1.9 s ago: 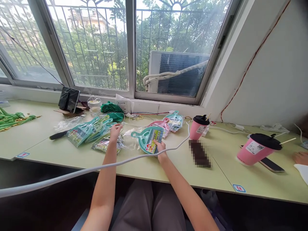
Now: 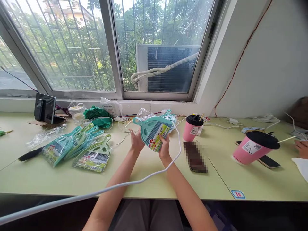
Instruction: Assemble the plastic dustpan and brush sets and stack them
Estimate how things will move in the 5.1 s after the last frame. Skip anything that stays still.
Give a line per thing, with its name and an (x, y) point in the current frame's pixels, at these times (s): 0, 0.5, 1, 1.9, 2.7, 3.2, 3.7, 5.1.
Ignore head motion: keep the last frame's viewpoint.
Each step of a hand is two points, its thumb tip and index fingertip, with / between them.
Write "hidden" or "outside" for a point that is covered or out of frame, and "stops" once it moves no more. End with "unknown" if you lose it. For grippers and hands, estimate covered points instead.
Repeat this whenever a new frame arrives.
teal dustpan and brush set in clear wrapper: (153, 133) (159, 134) (160, 131) (158, 130) (150, 135) (155, 136) (152, 139) (151, 133)
left hand: (130, 127)/(145, 123) (135, 129)/(148, 125) (161, 142)/(150, 124) (160, 140)/(148, 125) (146, 132)/(155, 130) (135, 127)/(143, 129) (143, 135)/(146, 135) unknown
right hand: (160, 135)/(164, 129) (165, 137)/(168, 134) (165, 136)/(169, 130) (165, 134)/(168, 127) (154, 137)/(169, 130) (158, 136)/(172, 128) (161, 136)/(168, 128) (159, 137)/(164, 133)

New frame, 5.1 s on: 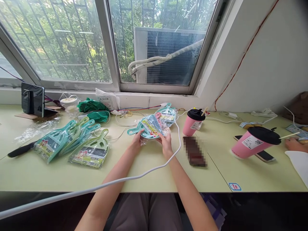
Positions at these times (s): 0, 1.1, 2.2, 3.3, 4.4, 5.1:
teal dustpan and brush set in clear wrapper: (151, 127) (150, 144) (152, 152) (158, 132) (154, 129) (155, 129)
right hand: (158, 132)/(163, 127) (162, 135)/(163, 134) (160, 137)/(160, 133) (163, 125)/(161, 122) (168, 127)/(165, 126) (165, 136)/(163, 130)

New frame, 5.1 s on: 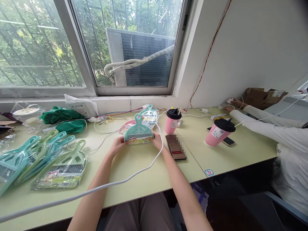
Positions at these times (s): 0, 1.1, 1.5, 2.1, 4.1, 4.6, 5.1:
teal dustpan and brush set in clear wrapper: (139, 133) (137, 132) (87, 130) (63, 167) (82, 144) stops
pink dustpan and brush set: (128, 127) (128, 127) (128, 127) (128, 127) (133, 133) (133, 141) (132, 141)
clear plastic bag: (132, 131) (132, 131) (132, 131) (132, 131) (133, 133) (134, 142) (133, 142)
colorful paper label card: (131, 135) (131, 135) (131, 135) (131, 135) (132, 137) (135, 146) (133, 147)
right hand: (148, 138)/(146, 133) (144, 136)/(145, 133) (144, 135)/(143, 135) (142, 143)/(143, 142) (143, 141)/(142, 140) (148, 142)/(144, 138) (140, 145)/(140, 145)

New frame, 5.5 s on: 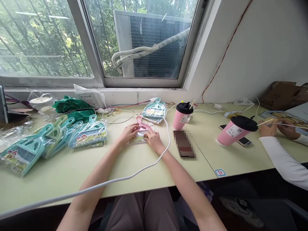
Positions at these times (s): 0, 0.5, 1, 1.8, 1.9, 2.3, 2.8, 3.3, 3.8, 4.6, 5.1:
pink dustpan and brush set: (140, 132) (140, 130) (138, 130) (135, 130) (133, 131) (133, 132) (132, 131) (133, 130) (133, 129) (132, 130) (130, 128)
clear plastic bag: (140, 133) (140, 132) (137, 132) (134, 132) (133, 132) (132, 134) (132, 132) (133, 132) (133, 131) (132, 132) (130, 131)
colorful paper label card: (140, 138) (141, 137) (139, 137) (135, 136) (134, 137) (136, 138) (139, 137) (139, 135) (139, 134) (135, 135) (133, 131)
left hand: (140, 129)/(142, 127) (138, 131)/(141, 126) (137, 131)/(139, 127) (133, 130)/(136, 126) (133, 132)/(134, 125) (140, 139)/(136, 124) (140, 139)/(142, 133) (138, 139)/(135, 138) (133, 138)/(132, 136) (126, 136)/(127, 137) (126, 134)/(125, 135)
right hand: (145, 138)/(144, 136) (147, 135)/(144, 137) (146, 137)/(144, 137) (144, 140)/(143, 143) (142, 143)/(142, 145) (140, 143)/(143, 146) (144, 142)/(146, 141) (146, 139)/(145, 139) (141, 142)/(137, 142) (135, 139)/(134, 141) (136, 134)/(135, 136)

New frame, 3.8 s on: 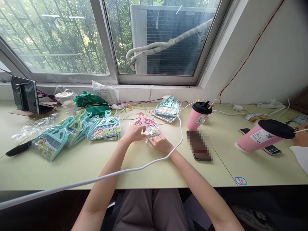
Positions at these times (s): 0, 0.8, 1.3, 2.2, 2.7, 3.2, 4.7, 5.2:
pink dustpan and brush set: (146, 126) (145, 127) (142, 125) (140, 120) (145, 123) (153, 127) (147, 130) (145, 132)
clear plastic bag: (146, 128) (143, 129) (142, 128) (139, 120) (145, 124) (153, 129) (143, 126) (138, 126)
colorful paper label card: (151, 132) (147, 132) (146, 128) (144, 122) (148, 126) (157, 131) (153, 131) (149, 135)
left hand: (146, 135)/(144, 133) (139, 132)/(140, 134) (138, 131)/(138, 132) (128, 119)/(126, 117) (137, 125)/(140, 122) (140, 122)/(143, 125) (133, 120)/(133, 123) (128, 121)/(128, 122)
right hand: (153, 140)/(149, 139) (148, 136)/(146, 138) (149, 132)/(147, 133) (142, 128)/(140, 124) (147, 132)/(144, 129) (156, 135)/(152, 130) (151, 138)/(145, 135) (153, 140)/(146, 138)

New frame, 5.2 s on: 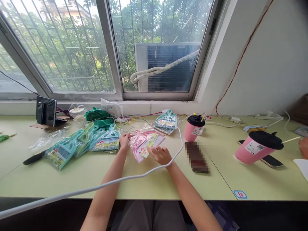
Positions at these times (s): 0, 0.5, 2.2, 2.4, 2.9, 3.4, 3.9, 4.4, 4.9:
pink dustpan and brush set: (145, 143) (159, 135) (148, 152) (152, 146) (146, 150) (141, 159) (142, 163) (145, 157) (151, 153)
clear plastic bag: (139, 137) (137, 132) (130, 129) (117, 112) (127, 127) (131, 128) stops
colorful paper label card: (149, 146) (162, 137) (156, 153) (157, 148) (148, 151) (160, 149) (172, 148) stops
left hand: (131, 133)/(131, 134) (121, 132)/(120, 131) (130, 126)/(129, 121) (122, 118)/(118, 108) (142, 132)/(137, 124) (147, 144)/(149, 145) (148, 148)/(150, 152) (148, 140)/(150, 139) (147, 140)/(149, 145)
right hand: (153, 151)/(146, 149) (165, 142)/(159, 139) (161, 157)/(154, 153) (161, 151)/(155, 150) (149, 155)/(146, 156) unknown

